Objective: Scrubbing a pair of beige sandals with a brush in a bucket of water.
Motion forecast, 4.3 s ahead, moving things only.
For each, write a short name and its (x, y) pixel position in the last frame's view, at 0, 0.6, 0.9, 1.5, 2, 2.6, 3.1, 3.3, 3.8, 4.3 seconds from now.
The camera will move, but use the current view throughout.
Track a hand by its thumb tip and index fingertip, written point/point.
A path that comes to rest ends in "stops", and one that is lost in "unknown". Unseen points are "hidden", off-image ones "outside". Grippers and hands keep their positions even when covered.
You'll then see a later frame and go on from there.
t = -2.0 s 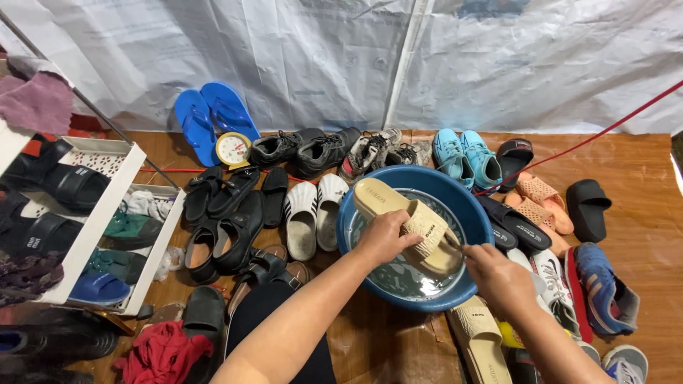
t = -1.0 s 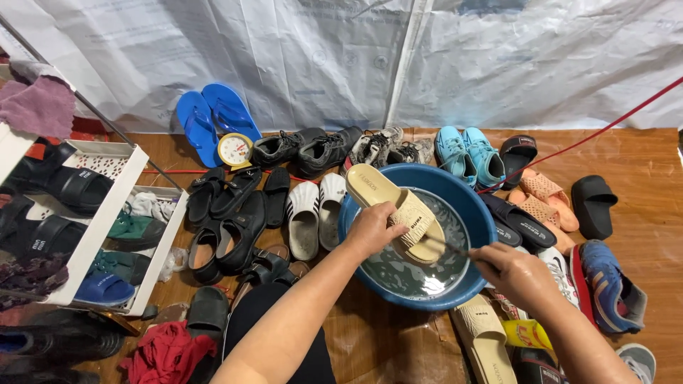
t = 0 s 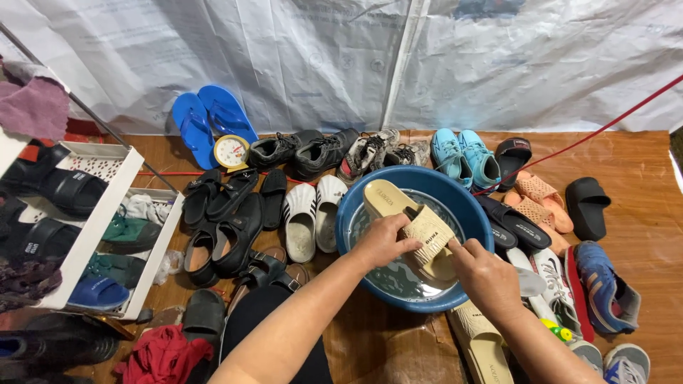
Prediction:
beige slide sandal: (414, 226) (401, 217) (409, 220) (394, 209) (390, 202) (392, 205) (388, 201) (393, 204) (396, 230) (414, 244)
dark toothbrush-style scrub brush: (452, 246) (450, 234) (444, 256) (444, 258) (461, 243) (454, 256) (469, 244) (453, 260) (479, 228) (424, 223)
left hand: (416, 242)/(407, 234) (409, 232)/(397, 226) (411, 235)/(402, 228) (399, 226)/(390, 220) (395, 221)/(386, 215) (399, 223)/(387, 215) (397, 220)/(386, 214) (396, 221)/(385, 216) (399, 262)/(391, 222) (392, 277)/(410, 238)
right hand: (458, 258)/(454, 239) (466, 250)/(466, 241) (458, 268)/(453, 259) (471, 277)/(462, 265) (491, 267)/(486, 257) (475, 268)/(470, 262) (502, 269)/(495, 257) (485, 280)/(478, 269) (491, 256)/(488, 240) (430, 249)/(429, 245)

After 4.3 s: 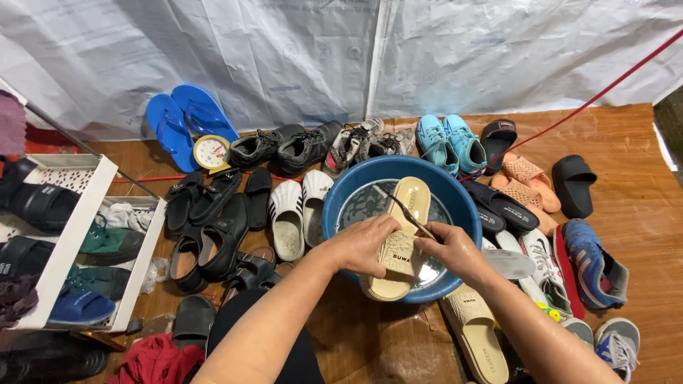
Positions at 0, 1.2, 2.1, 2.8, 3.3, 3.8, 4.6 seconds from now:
beige slide sandal: (399, 239) (394, 203) (403, 205) (394, 198) (404, 211) (408, 210) (412, 215)
dark toothbrush-style scrub brush: (409, 217) (419, 227) (421, 216) (438, 209) (420, 215) (441, 208) (426, 221)
left hand: (377, 274)/(394, 233) (344, 199)/(335, 183) (349, 203)/(343, 181) (341, 201)/(333, 176) (358, 210)/(351, 186) (358, 207)/(351, 185) (363, 214)/(355, 188)
right hand: (416, 243)/(415, 238) (440, 236)/(423, 224) (439, 226)/(426, 218) (465, 226)/(456, 218) (428, 218)/(420, 218) (462, 220)/(453, 216) (435, 223)/(426, 221)

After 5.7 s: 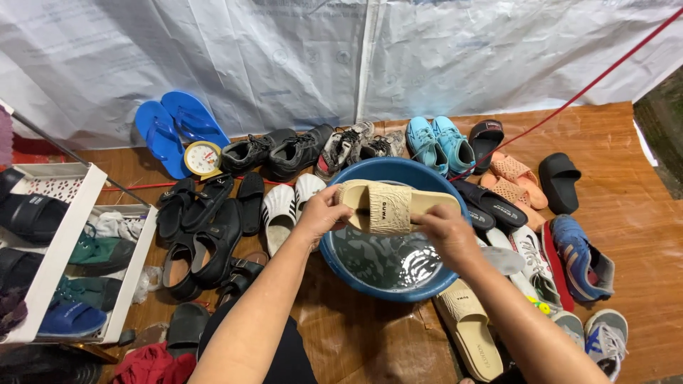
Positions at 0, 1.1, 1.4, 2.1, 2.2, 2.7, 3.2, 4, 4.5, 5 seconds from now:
beige slide sandal: (398, 208) (387, 198) (395, 205) (377, 197) (378, 198) (392, 213) (392, 212) (386, 206) stops
dark toothbrush-style scrub brush: (412, 219) (419, 219) (412, 225) (431, 199) (425, 207) (415, 213) (423, 208) (427, 214) (432, 204) (432, 204)
left hand: (349, 212)/(339, 184) (337, 205)/(327, 177) (340, 209)/(332, 179) (325, 200)/(318, 178) (327, 200)/(319, 179) (344, 212)/(336, 191) (346, 213)/(338, 190) (342, 212)/(331, 188) (338, 209)/(330, 187) (335, 207)/(326, 185)
right hand: (424, 226)/(415, 222) (438, 226)/(430, 223) (427, 227)/(418, 227) (455, 219)/(446, 210) (445, 222)/(433, 215) (430, 223)/(422, 217) (443, 217)/(433, 213) (443, 225)/(434, 221) (456, 221)/(448, 216) (457, 221)/(448, 215)

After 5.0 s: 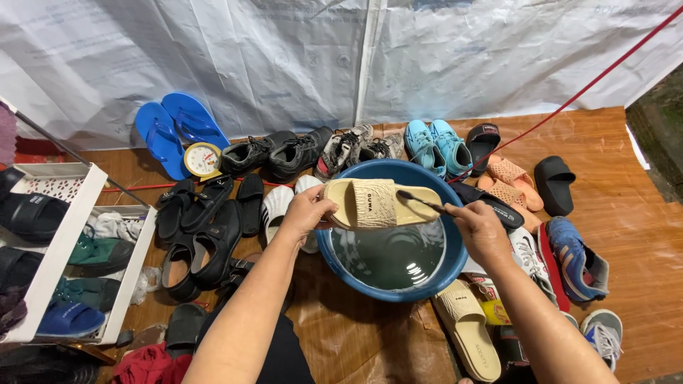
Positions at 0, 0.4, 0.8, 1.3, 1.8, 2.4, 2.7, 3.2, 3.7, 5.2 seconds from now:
beige slide sandal: (381, 204) (380, 205) (386, 203) (382, 200) (378, 191) (384, 194) (377, 188) (375, 188) (369, 183) (365, 184)
dark toothbrush-style scrub brush: (429, 204) (422, 222) (404, 227) (405, 225) (414, 217) (405, 210) (445, 187) (453, 188) (446, 192) (448, 192)
left hand: (334, 206)/(325, 186) (332, 207)/(322, 184) (333, 206)/(324, 181) (332, 204)/(322, 179) (326, 198)/(316, 174) (333, 202)/(324, 178) (327, 199)/(320, 178) (325, 197)/(317, 176) (322, 194)/(311, 174) (318, 193)/(308, 171)
right hand: (454, 220)/(445, 215) (438, 228)/(427, 222) (420, 231)/(413, 228) (426, 231)/(416, 227) (435, 228)/(423, 220) (417, 220)/(410, 216) (466, 207)/(456, 195) (476, 209)/(467, 197) (462, 219)/(455, 206) (473, 217)/(465, 204)

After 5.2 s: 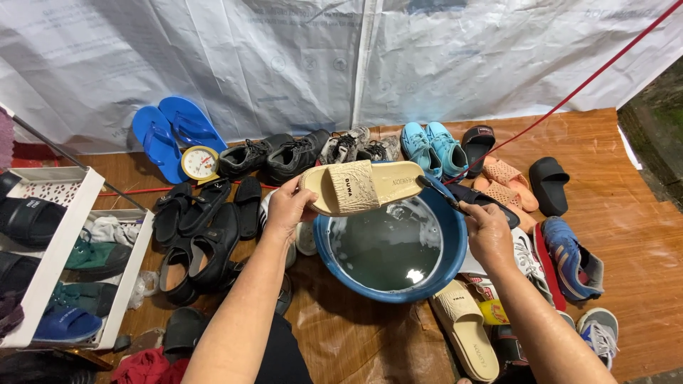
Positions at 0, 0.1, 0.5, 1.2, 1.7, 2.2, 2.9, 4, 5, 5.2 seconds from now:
beige slide sandal: (362, 187) (362, 186) (378, 201) (388, 214) (345, 200) (347, 200) (355, 201) stops
dark toothbrush-style scrub brush: (444, 194) (443, 195) (399, 224) (412, 220) (431, 246) (404, 242) (359, 233) (360, 232) (420, 224) (397, 263)
left hand: (315, 195)/(305, 174) (315, 195)/(304, 174) (330, 206)/(320, 179) (352, 217)/(339, 194) (319, 204)/(300, 184) (323, 209)/(308, 185) (335, 216)/(319, 191) (334, 210)/(319, 193) (330, 209)/(313, 190) (331, 208)/(313, 186)
right hand: (469, 218)/(461, 206) (467, 219)/(459, 207) (415, 233)/(404, 225) (415, 223)/(408, 218) (449, 253)/(441, 250) (418, 263)/(412, 253) (376, 267)/(372, 248) (368, 263)/(367, 247) (420, 249)/(421, 239) (411, 270)/(411, 271)

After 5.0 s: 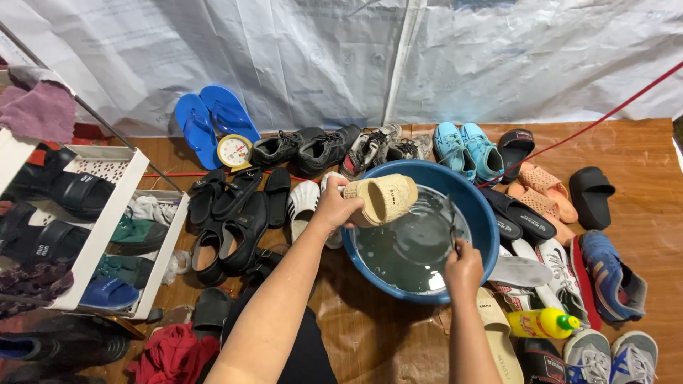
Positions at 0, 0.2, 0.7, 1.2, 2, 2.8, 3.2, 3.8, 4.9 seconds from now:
beige slide sandal: (381, 199) (385, 201) (388, 196) (389, 190) (389, 189) (384, 201) (378, 213) (384, 215) (364, 206)
dark toothbrush-style scrub brush: (454, 227) (424, 264) (421, 226) (393, 228) (446, 226) (417, 231) (401, 243) (410, 238) (422, 244)
left hand: (364, 204)/(347, 185) (364, 204)/(348, 181) (365, 203)/(359, 180) (367, 202)/(361, 178) (355, 193)/(346, 172) (358, 195)/(348, 182) (361, 202)/(349, 187) (364, 202)/(353, 191) (355, 198)/(337, 188)
right hand: (452, 252)/(453, 242) (439, 273)/(438, 274) (435, 262)/(433, 248) (404, 262)/(402, 245) (452, 243)/(449, 229) (426, 251)/(423, 234) (403, 255)/(402, 240) (410, 242)/(407, 229) (432, 266)/(428, 255)

